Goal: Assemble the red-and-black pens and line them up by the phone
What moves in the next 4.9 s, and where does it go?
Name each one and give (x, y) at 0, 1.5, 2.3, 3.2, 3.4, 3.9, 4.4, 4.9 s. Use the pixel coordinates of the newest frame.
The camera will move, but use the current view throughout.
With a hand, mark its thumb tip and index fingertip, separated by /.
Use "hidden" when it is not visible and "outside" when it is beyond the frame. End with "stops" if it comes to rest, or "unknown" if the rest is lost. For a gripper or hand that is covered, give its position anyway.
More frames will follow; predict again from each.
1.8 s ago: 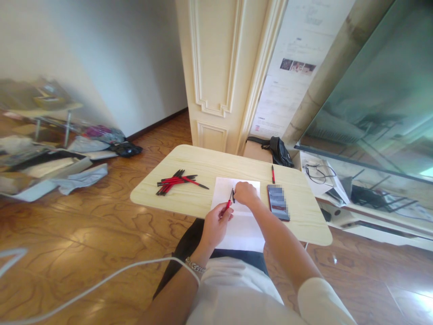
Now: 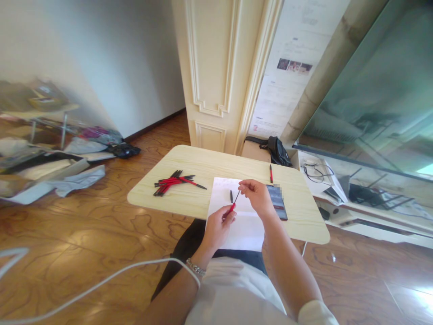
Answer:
black pen tip section: (231, 196) (241, 180) (236, 197) (238, 199) (240, 200) (240, 200) stops
left hand: (235, 212)/(236, 207) (233, 212)/(235, 207) (236, 213)/(239, 210) (239, 216)/(238, 215) stops
right hand: (241, 187)/(239, 185) (245, 178)/(245, 177) (238, 195)/(237, 193) (236, 198)/(239, 203) (245, 194)/(239, 194) (244, 195)/(240, 196) stops

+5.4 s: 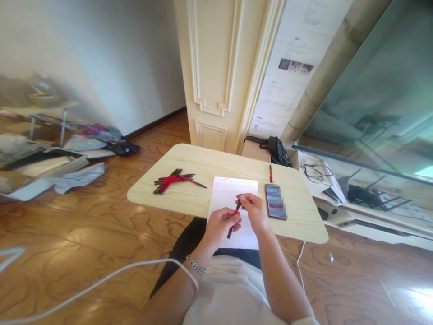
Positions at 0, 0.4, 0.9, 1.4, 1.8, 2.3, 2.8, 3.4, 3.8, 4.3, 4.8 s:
red-and-black pen (barrel): (235, 213) (235, 213) (232, 203) (258, 199) (259, 201) (262, 195) (248, 187) (247, 184) (246, 185) (247, 184) (260, 187)
left hand: (240, 215)/(239, 216) (240, 216)/(239, 216) (232, 200)/(232, 200) (232, 209)/(231, 201) (227, 206)/(228, 200) (228, 196)/(231, 191) (229, 199)/(231, 193) stops
right hand: (242, 197)/(238, 198) (240, 197)/(240, 202) (241, 209)/(242, 207) (273, 185)/(267, 186) (271, 185)/(264, 190) (273, 180)/(264, 184) (261, 177)/(248, 184) (238, 184)/(237, 185) (238, 186)/(236, 187) (238, 184)/(237, 186) (262, 181)/(255, 181)

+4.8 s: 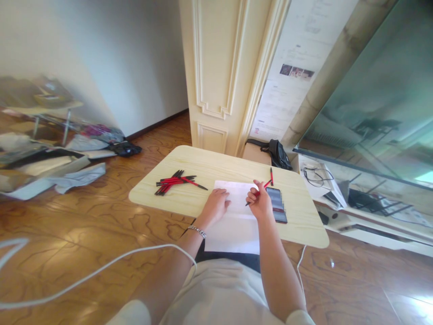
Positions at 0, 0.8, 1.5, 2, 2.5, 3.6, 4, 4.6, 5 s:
red-and-black pen (barrel): (261, 190) (262, 190) (244, 203) (279, 176) (275, 178) stops
red-and-black pen (barrel): (191, 182) (191, 182) (191, 182) (191, 182) (191, 182) (191, 182) (191, 182) (192, 181) (221, 194)
left hand: (230, 201)/(231, 197) (241, 207)/(244, 206) (243, 197)/(245, 201) (245, 198)/(245, 195) (237, 199)/(236, 197) (219, 197)/(219, 196) (191, 189)/(194, 188) (191, 182)/(191, 185) (222, 199)/(221, 194)
right hand: (262, 184)/(256, 184) (274, 180)/(266, 180) (249, 211)/(248, 209) (277, 180)/(276, 180) (276, 181)/(277, 181) (274, 178)/(276, 180) (253, 192)/(252, 193) (243, 210)/(242, 205) (240, 211)/(240, 205)

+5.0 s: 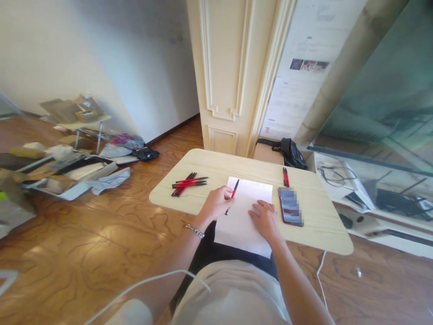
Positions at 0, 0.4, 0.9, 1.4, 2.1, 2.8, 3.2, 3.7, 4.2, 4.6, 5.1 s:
red-and-black pen (barrel): (233, 195) (248, 208) (249, 209) (250, 211) (254, 211) (249, 210) (249, 219) (250, 221) stops
black pen tip section: (237, 184) (251, 199) (251, 199) (252, 199) (253, 198) (252, 200) stops
left hand: (234, 200)/(233, 194) (249, 211)/(247, 212) (251, 210)/(247, 214) (239, 204)/(236, 210) (246, 207)/(246, 209) (255, 209)/(255, 216) (253, 209)/(254, 219) (253, 211)/(256, 219) stops
right hand: (252, 212)/(253, 206) (256, 211)/(254, 205) (259, 210)/(253, 205) (260, 203)/(258, 203) (252, 193)/(253, 200) (256, 192)/(250, 196) (257, 193)/(248, 196) (256, 194)/(250, 195) stops

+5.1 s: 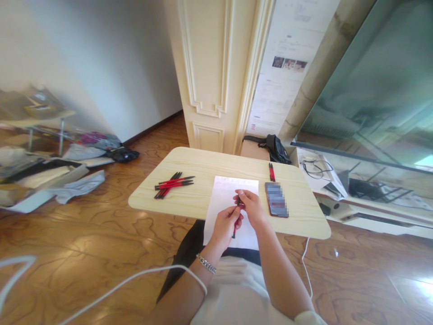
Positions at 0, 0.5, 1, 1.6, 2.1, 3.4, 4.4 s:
red-and-black pen (barrel): (236, 219) (236, 221) (235, 220) (232, 226) (225, 225) (228, 227) (231, 227)
black pen tip section: (239, 200) (239, 201) (237, 197) (242, 183) (229, 196) stops
thin pen refill: hidden hidden hidden (236, 201) (226, 201) (230, 204) (244, 193)
left hand: (241, 209)/(244, 213) (241, 209)/(244, 210) (239, 209)/(242, 207) (236, 212)/(239, 209) (229, 209)/(231, 207) (232, 211)/(235, 209) (236, 212)/(239, 210)
right hand: (241, 192)/(237, 194) (240, 194)/(237, 195) (240, 191)/(236, 191) (242, 179)/(240, 182) (230, 192)/(232, 194) (237, 197)/(239, 199) (245, 188)/(244, 193)

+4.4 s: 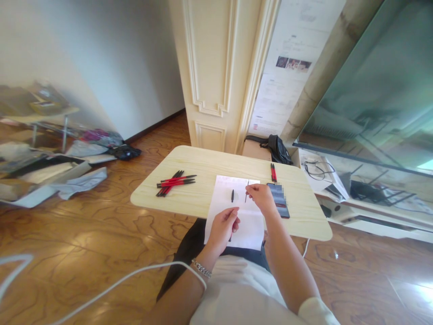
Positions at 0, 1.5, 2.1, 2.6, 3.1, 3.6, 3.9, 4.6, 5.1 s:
red-and-black pen (barrel): (232, 227) (236, 228) (236, 224) (240, 220) (251, 201) (251, 201) (251, 201) (250, 199) (252, 198)
left hand: (238, 212)/(240, 210) (239, 211)/(236, 214) (237, 209)/(238, 210) (240, 207)/(241, 204) (237, 209)/(236, 206) (230, 212)/(231, 210) (231, 212)/(232, 210) (232, 209)/(232, 207) (234, 209)/(234, 207)
right hand: (246, 188)/(245, 193) (243, 203)/(239, 202) (247, 195)/(245, 197) (241, 214)/(240, 212) (251, 199)/(251, 198) (255, 202)/(253, 203) (256, 202)/(253, 203) (250, 190)/(253, 195) (252, 188)/(253, 193)

